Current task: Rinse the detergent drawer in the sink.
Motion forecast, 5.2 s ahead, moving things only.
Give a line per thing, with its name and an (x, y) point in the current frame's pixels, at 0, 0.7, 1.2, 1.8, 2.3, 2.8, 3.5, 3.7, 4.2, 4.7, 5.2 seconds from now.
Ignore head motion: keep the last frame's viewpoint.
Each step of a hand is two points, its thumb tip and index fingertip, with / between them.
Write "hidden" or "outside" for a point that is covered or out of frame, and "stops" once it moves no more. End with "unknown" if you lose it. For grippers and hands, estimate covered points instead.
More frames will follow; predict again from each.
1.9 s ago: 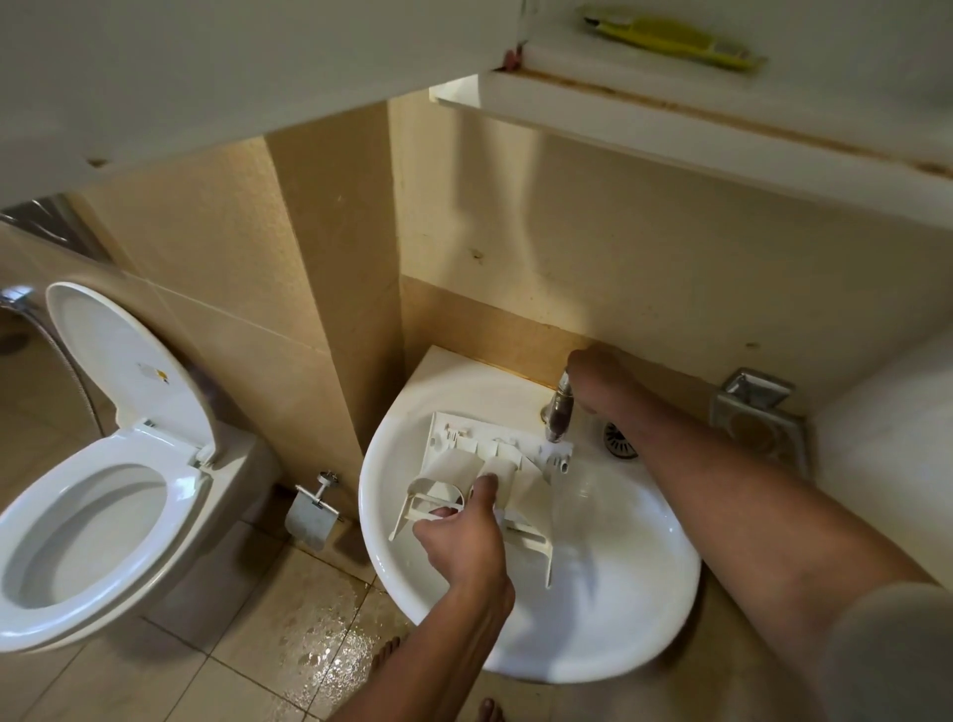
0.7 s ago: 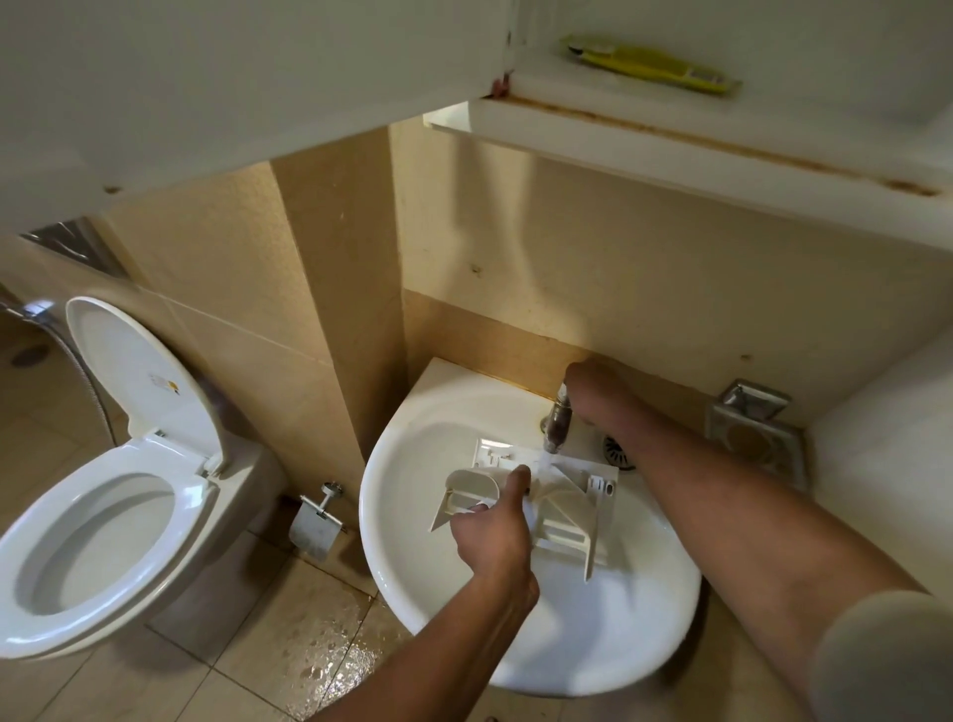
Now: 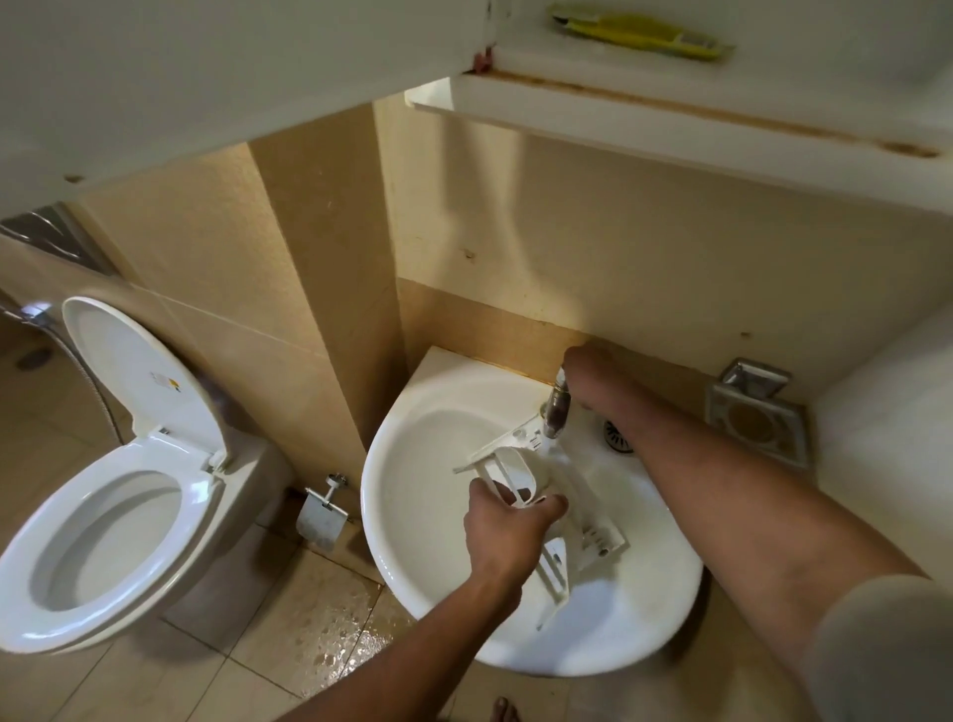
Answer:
white detergent drawer with blue insert: (542, 509) (516, 507) (525, 500) (550, 513) (551, 513) (540, 514) (530, 521) (538, 511) (540, 507) (543, 506) (578, 518)
left hand: (562, 502)/(520, 498) (531, 495)/(513, 456) (510, 529)/(552, 480) (541, 543)/(588, 513) (552, 546)/(559, 486) (539, 497)/(481, 517) (541, 466)/(488, 444) (567, 503)/(516, 453) (561, 546)/(541, 485) (554, 536)/(576, 492) (561, 548)/(605, 514)

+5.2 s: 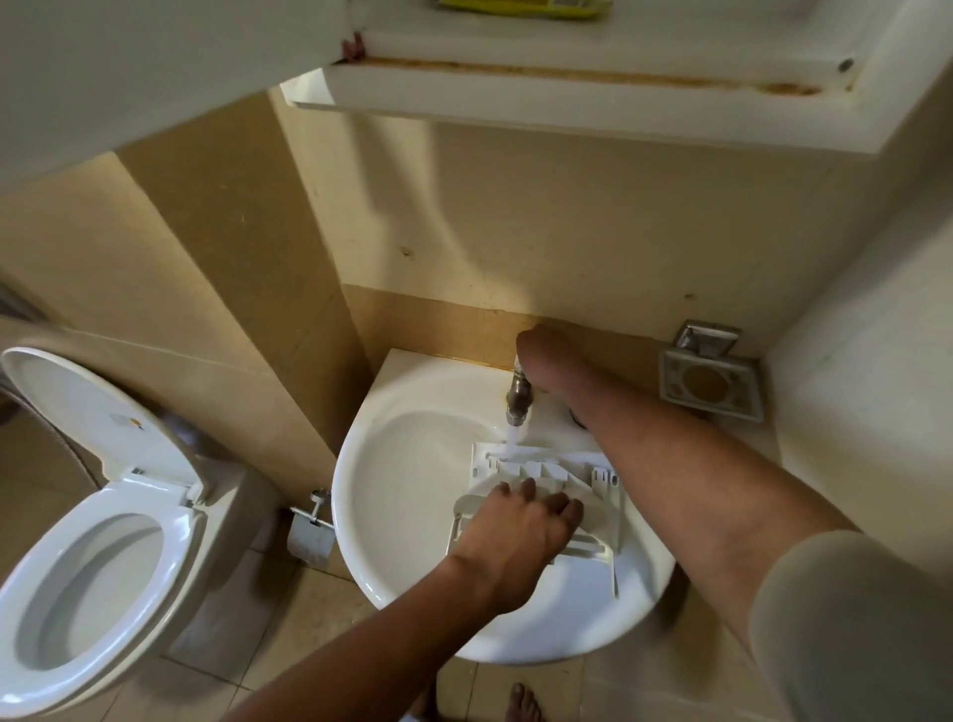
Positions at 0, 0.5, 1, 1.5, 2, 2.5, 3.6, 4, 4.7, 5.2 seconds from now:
white detergent drawer with blue insert: (542, 503) (552, 505) (508, 497) (499, 473) (484, 483) (521, 482) (510, 497) (477, 495) (495, 494) (487, 478)
left hand: (528, 536)/(568, 495) (529, 533)/(579, 491) (468, 611)/(509, 540) (472, 550)/(506, 486) (450, 595)/(484, 518) (488, 586)/(526, 506) (498, 467)/(473, 423) (449, 455)/(419, 470) (479, 470)/(434, 485) (459, 498)/(427, 514)

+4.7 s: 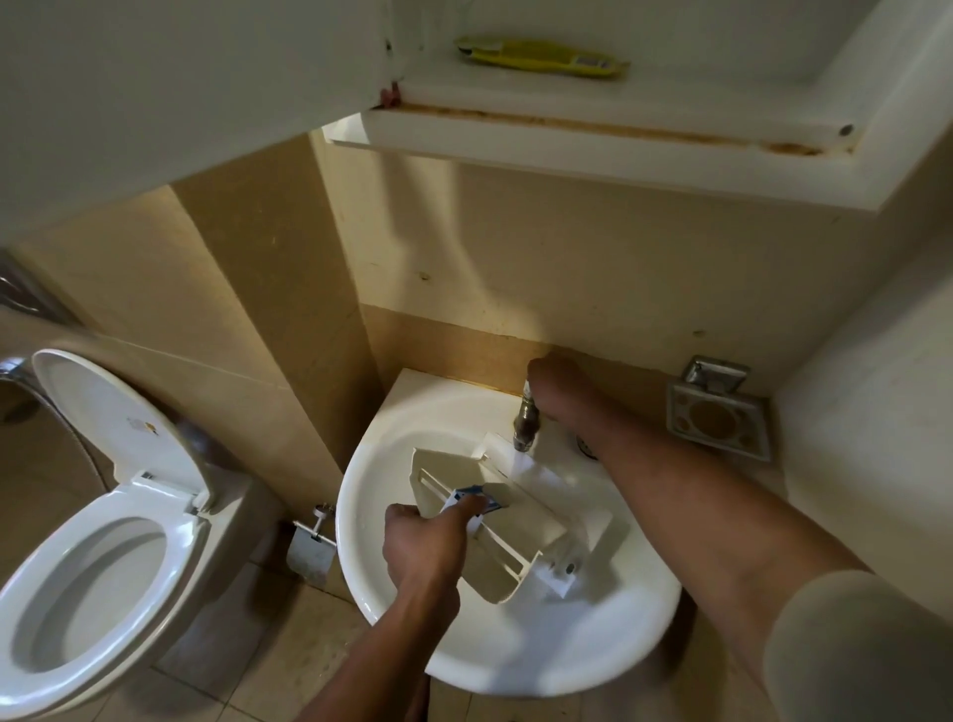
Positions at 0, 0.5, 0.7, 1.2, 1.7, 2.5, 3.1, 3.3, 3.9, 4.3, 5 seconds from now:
white detergent drawer with blue insert: (499, 518) (492, 502) (502, 510) (518, 510) (521, 505) (476, 534) (454, 545) (473, 540) (495, 525) (547, 455) (575, 487)
left hand: (485, 493)/(440, 506) (463, 520)/(431, 535) (481, 537)/(445, 545) (513, 540)/(469, 543) (523, 546)/(485, 545) (445, 580)/(428, 558) (384, 581)/(398, 563) (392, 558)/(406, 544) (420, 517)/(460, 528) (502, 507)/(517, 498) (495, 468)/(523, 486)
right hand: (539, 389)/(535, 384) (538, 390)/(537, 386) (537, 394)/(536, 390) (541, 389)/(541, 382) (538, 386)/(541, 385) (534, 390)/(540, 385) (507, 464)/(511, 488) (529, 500)/(522, 506) (520, 511)/(535, 500) (504, 485)/(583, 401) (514, 557)/(615, 478)

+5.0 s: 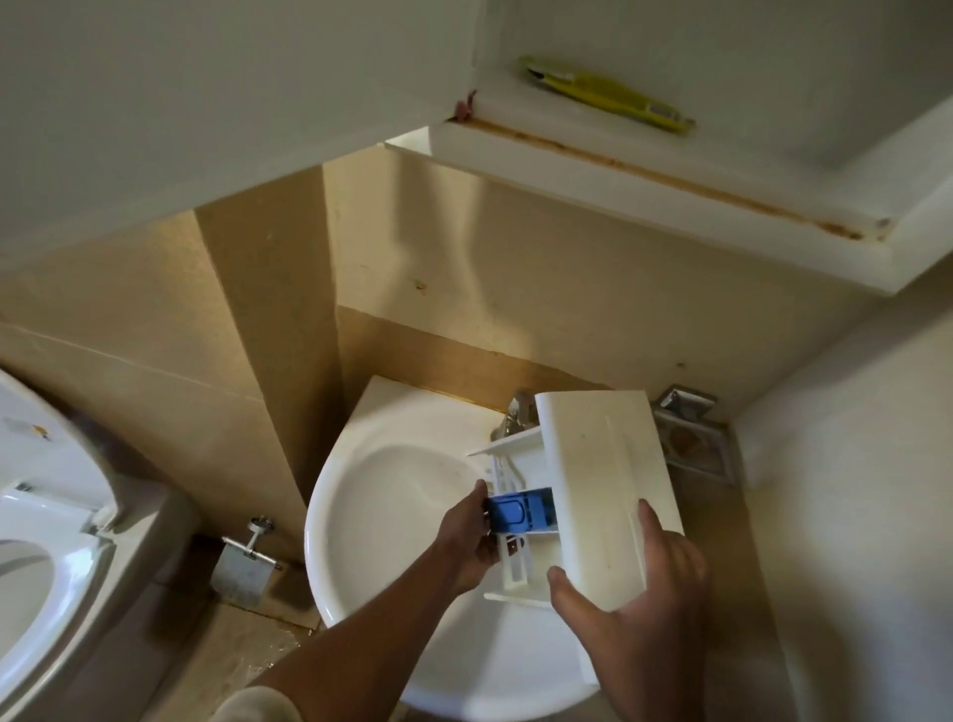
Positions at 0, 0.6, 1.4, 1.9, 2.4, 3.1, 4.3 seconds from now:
white detergent drawer with blue insert: (578, 514) (566, 512) (458, 520) (472, 535) (448, 535) (455, 525) (449, 507)
left hand: (484, 489)/(510, 507) (509, 496)/(525, 515) (399, 511)/(436, 520) (418, 546)/(433, 530) (376, 515)/(389, 518) (419, 499)/(400, 486) (388, 459)/(413, 474)
right hand: (537, 592)/(633, 510) (538, 600)/(617, 515) (445, 588)/(473, 507) (537, 415)/(532, 419) (474, 496)/(465, 499) (544, 450)/(544, 447) (417, 429)/(414, 405)

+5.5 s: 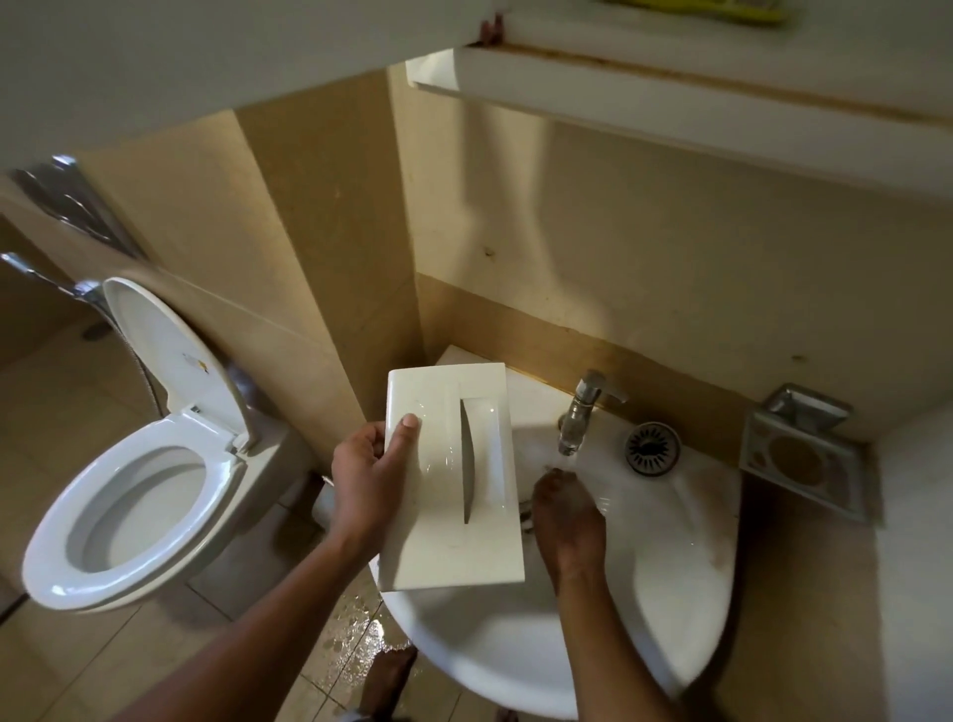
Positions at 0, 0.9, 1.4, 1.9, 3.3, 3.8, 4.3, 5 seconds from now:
white detergent drawer with blue insert: (454, 476) (467, 480) (460, 476) (485, 476) (483, 465) (452, 463) (467, 462) (477, 475)
chrome tap handle: (609, 393) (609, 393) (609, 393) (609, 393) (609, 393) (609, 393) (609, 393) (599, 418)
left hand: (409, 415)/(410, 452) (455, 442)/(413, 433) (411, 450)/(424, 456) (462, 468)/(448, 456) (419, 421)/(431, 423) (384, 426)/(410, 440) (403, 445)/(420, 452) (418, 469)/(432, 464)

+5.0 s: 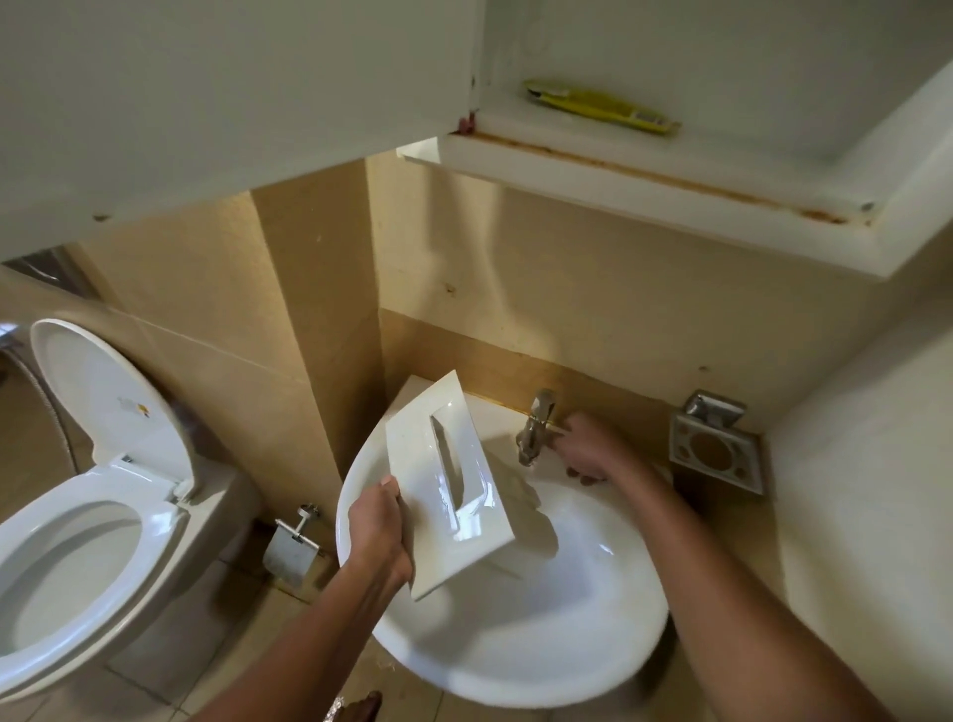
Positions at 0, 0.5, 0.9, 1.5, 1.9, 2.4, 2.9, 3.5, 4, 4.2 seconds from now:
white detergent drawer with blue insert: (454, 485) (516, 501) (509, 520) (535, 616) (452, 564) (435, 577) (612, 402) (636, 404) (625, 440) (559, 515)
left hand: (400, 484)/(412, 479) (468, 487)/(479, 486) (474, 531)/(485, 514) (447, 584)/(452, 611) (392, 577)/(428, 556) (365, 573)/(397, 564) (461, 373)/(510, 346) (469, 377)/(509, 342) (473, 397)/(507, 386) (444, 494)/(464, 474)
right hand: (544, 432)/(543, 449) (518, 437)/(533, 438) (525, 455)/(537, 489) (574, 701)/(563, 649) (502, 668)/(508, 645) (557, 581)/(541, 577) (754, 487)/(773, 387) (755, 507)/(769, 407) (775, 495)/(771, 486) (660, 568)/(642, 537)

